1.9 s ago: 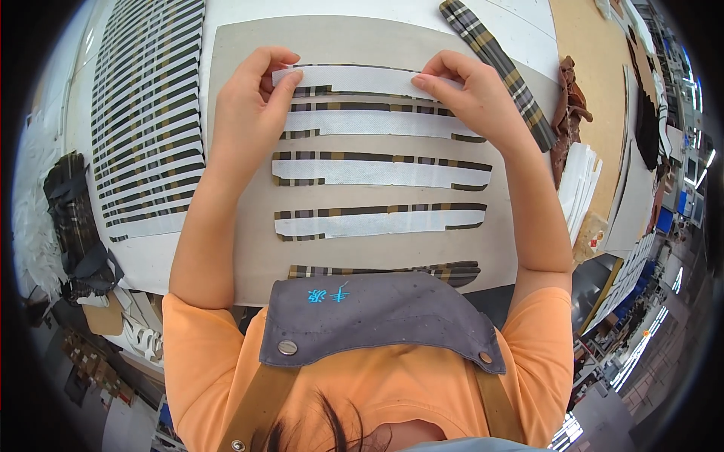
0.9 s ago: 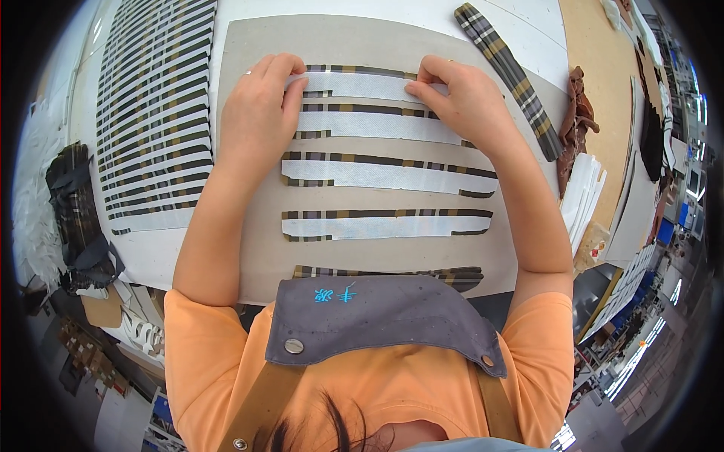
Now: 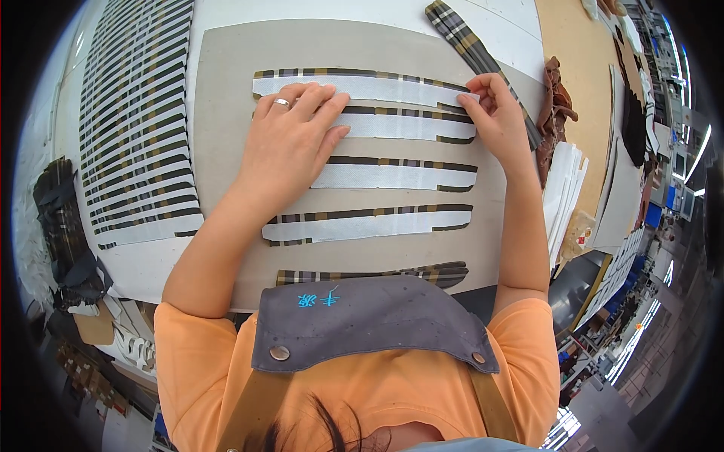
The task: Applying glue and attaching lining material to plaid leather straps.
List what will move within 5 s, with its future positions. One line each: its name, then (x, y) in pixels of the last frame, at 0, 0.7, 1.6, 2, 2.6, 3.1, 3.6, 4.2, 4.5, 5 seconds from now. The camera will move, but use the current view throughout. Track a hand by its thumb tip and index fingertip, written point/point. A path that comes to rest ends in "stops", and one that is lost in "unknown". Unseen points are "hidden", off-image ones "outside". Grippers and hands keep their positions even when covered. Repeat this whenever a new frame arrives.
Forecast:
white lining strip: (364, 88) (364, 87) (368, 87) (367, 88) (379, 101) (374, 137) (366, 134) (367, 129) (370, 127) (172, 242)
plaid strap with white lining: (364, 86) (364, 86) (364, 86) (367, 86) (378, 98) (374, 134) (366, 131) (367, 126) (369, 124) (171, 237)
plaid strap with white lining: (366, 123) (366, 123) (366, 123) (366, 123) (366, 123) (366, 123) (366, 123) (370, 112) (371, 112) (162, 223)
left hand: (336, 127)/(342, 98) (312, 111)/(319, 80) (330, 112)/(319, 63) (284, 119)/(276, 73) (257, 101)/(261, 89) (255, 130)/(253, 118) (258, 130)/(252, 115) (262, 117)/(260, 93) (266, 122)/(254, 111) (108, 237)/(102, 227)
right hand: (460, 99)/(468, 89) (443, 95)/(441, 85) (387, 112)/(393, 62) (443, 123)/(450, 86) (486, 108)/(483, 106) (470, 134)/(469, 132) (465, 129)/(468, 129) (464, 124)/(471, 106) (468, 121)/(477, 121) (246, 217)/(269, 211)

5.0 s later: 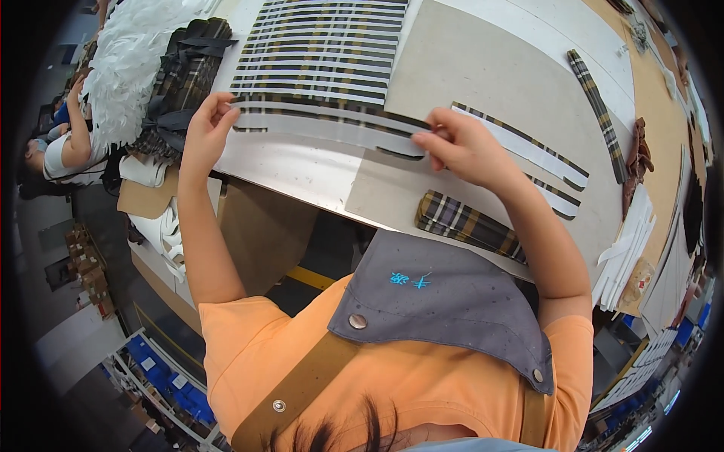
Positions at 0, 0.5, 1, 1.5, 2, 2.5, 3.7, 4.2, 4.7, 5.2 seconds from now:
white lining strip: (328, 130) (301, 137) (291, 132) (291, 132) (291, 132) (291, 132) (291, 132) (291, 132) (291, 132) hidden
plaid strap with white lining: (328, 127) (300, 133) (295, 130) stops
plaid strap with white lining: (330, 108) (302, 120) (294, 117) (294, 117) (294, 117) (294, 117) (294, 117) (294, 117) (294, 117) hidden
plaid strap with white lining: (525, 144) (525, 144) (525, 144) (525, 144) (525, 144) (525, 144) (522, 146) (519, 143) (521, 141) (314, 138)
plaid strap with white lining: (534, 190) (534, 190) (534, 190) (496, 176) (516, 183) (523, 180) (536, 161) (530, 159) (520, 164) (305, 170)
left hand: (237, 110)/(235, 99) (224, 115)/(219, 106) (220, 107)/(215, 101) (450, 161)/(458, 146) (443, 143)/(444, 138) (436, 130)/(446, 128) (438, 125)/(439, 109) (438, 115)/(446, 98) (439, 127)/(433, 113) (242, 144)/(238, 133)
right hand: (420, 137)/(435, 145) (375, 134)/(390, 146) (402, 123)/(424, 134) (502, 185)/(508, 166) (542, 213)/(552, 204) (545, 227)/(556, 220) (572, 186)/(573, 188) (571, 183)/(578, 173) (572, 176)/(578, 176) (409, 159)/(415, 159)

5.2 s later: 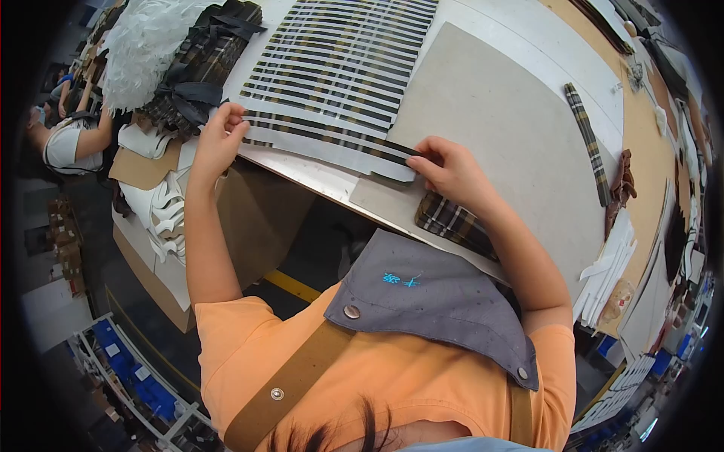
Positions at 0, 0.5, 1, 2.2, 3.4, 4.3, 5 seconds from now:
plaid strap with white lining: (326, 130) (303, 134) (302, 135) hidden hidden hidden hidden
plaid strap with white lining: (322, 148) (298, 144) (298, 144) (310, 135) stops
left hand: (252, 127)/(249, 117) (232, 115)/(227, 105) (226, 113)/(225, 108) (344, 122)/(351, 112) (362, 70)/(371, 64) (370, 41)/(377, 40) (380, 26)/(386, 26)
right hand: (411, 161)/(416, 163) (370, 151)/(386, 155) (371, 150)/(390, 155) (543, 169)/(543, 168) (542, 173)/(543, 172) stops

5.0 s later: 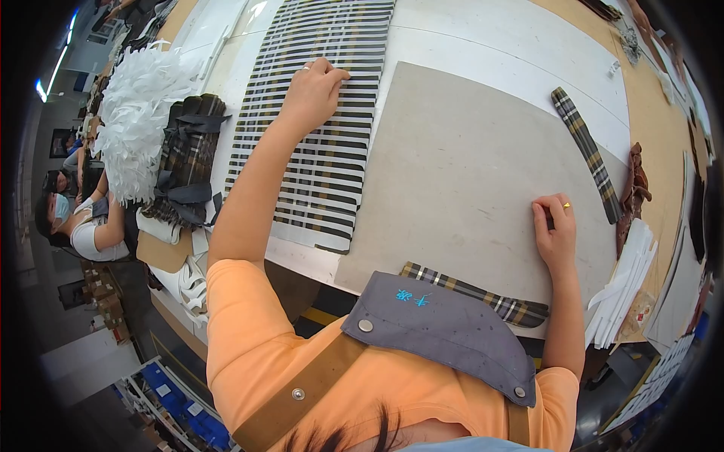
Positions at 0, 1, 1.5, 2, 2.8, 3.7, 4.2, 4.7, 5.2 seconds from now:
left hand: (338, 81)/(345, 78) (342, 51)/(349, 48) (340, 37)/(349, 36) (343, 28)/(352, 24) (344, 13)/(353, 8) (347, 6)/outside (407, 154)/(423, 132) (434, 288)/(448, 272) (435, 276)/(446, 267)
right hand: (538, 206)/(539, 207) (536, 208)/(537, 209) (535, 209)/(536, 211) (534, 210)/(537, 211) (534, 212)/(536, 212) (532, 215)/(535, 213) (536, 229)/(538, 219) (478, 306)/(486, 287) (576, 187)/(588, 170)

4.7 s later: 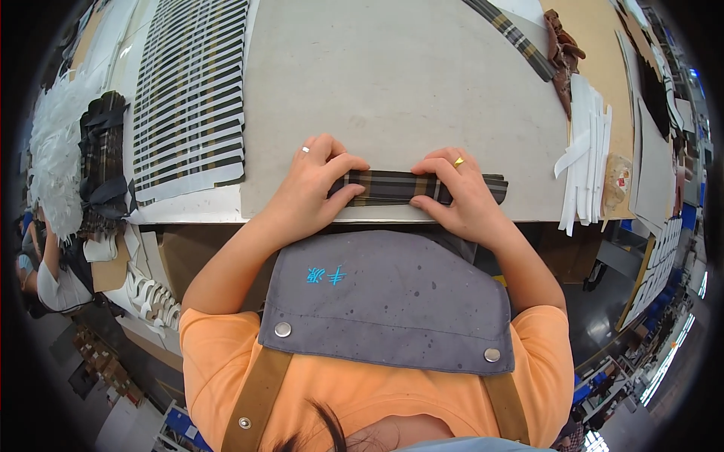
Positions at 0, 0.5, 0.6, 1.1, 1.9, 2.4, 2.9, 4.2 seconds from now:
dark plaid strap: (511, 33) (511, 33) (495, 13) (421, 88) (401, 95) (403, 66) stops
dark plaid strap: hidden hidden hidden hidden (409, 135) (409, 135) (407, 135) (412, 69)
left hand: (357, 193)/(365, 169) (353, 179)/(361, 162) (353, 178)/(360, 161) (403, 101)/(416, 58) (352, 82)/(350, 79) (365, 114)/(370, 98) (379, 136)/(389, 118) (322, 65)/(332, 46)
right hand: (418, 201)/(418, 174) (492, 51)/(501, 35) (501, 26)/(511, 16) (428, 108)/(424, 87) (453, 103)/(457, 96) (443, 120)/(445, 104) (422, 140)/(422, 129) (620, 154)/(628, 157)

